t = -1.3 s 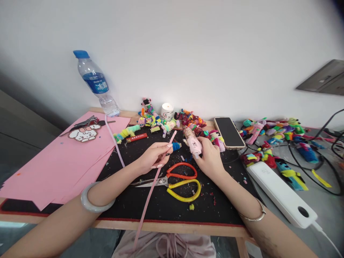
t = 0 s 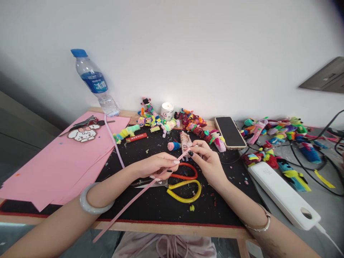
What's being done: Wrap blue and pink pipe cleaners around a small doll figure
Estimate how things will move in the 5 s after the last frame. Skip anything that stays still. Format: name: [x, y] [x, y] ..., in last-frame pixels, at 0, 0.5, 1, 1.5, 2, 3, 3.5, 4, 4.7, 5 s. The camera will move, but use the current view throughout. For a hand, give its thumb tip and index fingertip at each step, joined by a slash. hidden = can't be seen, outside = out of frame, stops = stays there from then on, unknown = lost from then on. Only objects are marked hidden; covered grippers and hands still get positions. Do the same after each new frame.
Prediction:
long pink pipe cleaner: [144, 190] [143, 191] [138, 189] [138, 188] [138, 188] [139, 195] [140, 194] [140, 195] [138, 196] [137, 197]
left hand: [180, 162]/[171, 170] [180, 163]/[171, 171] [179, 164]/[168, 171] [178, 160]/[174, 172] [179, 163]/[173, 173] [181, 160]/[183, 170] [182, 161]/[182, 171] [181, 161]/[183, 171] [183, 164]/[183, 175] [184, 166]/[183, 176]
right hand: [191, 153]/[185, 150] [191, 152]/[186, 151] [191, 154]/[188, 154] [192, 153]/[190, 154] [193, 155]/[189, 155] [193, 157]/[187, 155] [191, 158]/[186, 156] [190, 160]/[183, 158] [194, 156]/[187, 158] [192, 158]/[187, 163]

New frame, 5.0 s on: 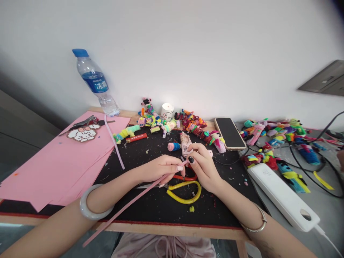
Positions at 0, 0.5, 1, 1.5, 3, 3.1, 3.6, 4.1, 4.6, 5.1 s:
left hand: [184, 166]/[183, 177] [185, 169]/[184, 179] [184, 166]/[184, 177] [184, 166]/[183, 178] [183, 164]/[180, 167] [183, 164]/[180, 167] [177, 163]/[180, 161] [176, 162]/[178, 160] stops
right hand: [192, 159]/[187, 164] [189, 161]/[188, 166] [191, 159]/[187, 162] [191, 160]/[188, 163] [189, 161]/[185, 162] [189, 161]/[186, 162] [190, 160]/[181, 156] stops

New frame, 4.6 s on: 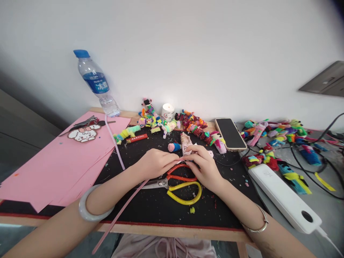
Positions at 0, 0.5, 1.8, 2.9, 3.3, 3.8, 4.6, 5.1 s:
right hand: [188, 161]/[181, 160] [189, 160]/[182, 159] [192, 160]/[182, 154] [194, 154]/[195, 159] [198, 152]/[197, 167] [194, 154]/[202, 168] [187, 163]/[181, 159] [188, 160]/[179, 158]

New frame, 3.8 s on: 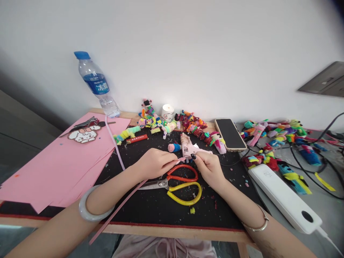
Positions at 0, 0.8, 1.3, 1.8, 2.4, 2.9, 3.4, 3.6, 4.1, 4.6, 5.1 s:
left hand: [177, 163]/[177, 164] [177, 163]/[177, 162] [176, 162]/[175, 160] [176, 162]/[175, 161] [177, 162]/[175, 162] [176, 162]/[175, 162] [175, 159]/[174, 159] [174, 155]/[174, 155] [174, 156]/[174, 155] [175, 160]/[175, 160] [176, 162]/[175, 162]
right hand: [194, 155]/[202, 168] [187, 163]/[181, 159] [188, 160]/[179, 158] [187, 159]/[180, 159] [186, 161]/[181, 155] [193, 155]/[199, 167] [190, 155]/[191, 157] [192, 154]/[195, 162] [192, 154]/[196, 162] [190, 158]/[186, 152] [188, 159]/[181, 156]

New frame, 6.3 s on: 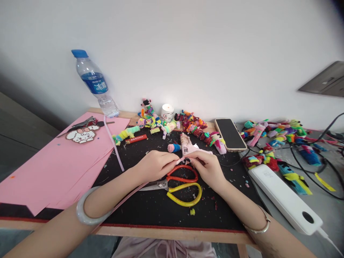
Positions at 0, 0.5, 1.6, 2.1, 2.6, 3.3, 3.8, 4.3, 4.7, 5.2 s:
long pink pipe cleaner: [134, 191] [145, 198] [190, 184] [208, 182] [235, 178] [245, 179] [247, 171] [247, 171] [244, 167] [245, 164]
left hand: [176, 162]/[179, 162] [182, 161]/[178, 167] [171, 143]/[174, 146] [177, 149]/[177, 152] [171, 142]/[174, 146] [182, 161]/[177, 167] [178, 151]/[179, 158] [172, 143]/[174, 149] [174, 145]/[172, 153] [170, 141]/[179, 144]
right hand: [190, 158]/[184, 159] [191, 157]/[187, 153] [192, 157]/[196, 170] [185, 168]/[184, 167] [197, 151]/[194, 165] [189, 158]/[193, 171] [194, 153]/[192, 167] [195, 153]/[192, 166] [196, 153]/[192, 165] [201, 148]/[192, 155]

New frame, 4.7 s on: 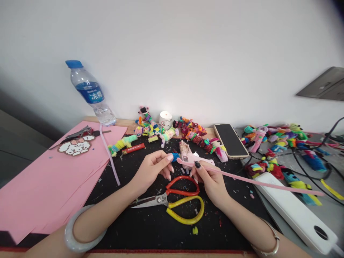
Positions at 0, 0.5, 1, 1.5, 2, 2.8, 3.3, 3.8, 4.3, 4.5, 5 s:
long pink pipe cleaner: [248, 181] [250, 177] [243, 181] [245, 193] [237, 205] [229, 198] [227, 199] [200, 205] [184, 205] [178, 205] [177, 206]
pale pink hot glue gun: [191, 158] [191, 158] [191, 158] [191, 158] [191, 158] [191, 158] [191, 158] [190, 158] [191, 157] [205, 152] [198, 163]
left hand: [173, 156]/[171, 165] [169, 152]/[178, 154] [176, 161]/[177, 160] [177, 161]/[175, 167] [175, 159]/[177, 166] [168, 152]/[165, 162] [176, 160]/[174, 166] [174, 161]/[170, 166] [172, 157]/[169, 164] [169, 154]/[167, 162] [169, 153]/[167, 160]
right hand: [196, 164]/[192, 178] [201, 159]/[193, 167] [192, 168]/[180, 172] [190, 171]/[184, 183] [189, 174]/[182, 181] [191, 173]/[183, 179] [188, 176]/[179, 178] [199, 162]/[192, 154] [195, 164]/[194, 154] [198, 158]/[195, 152] [192, 171]/[193, 163]

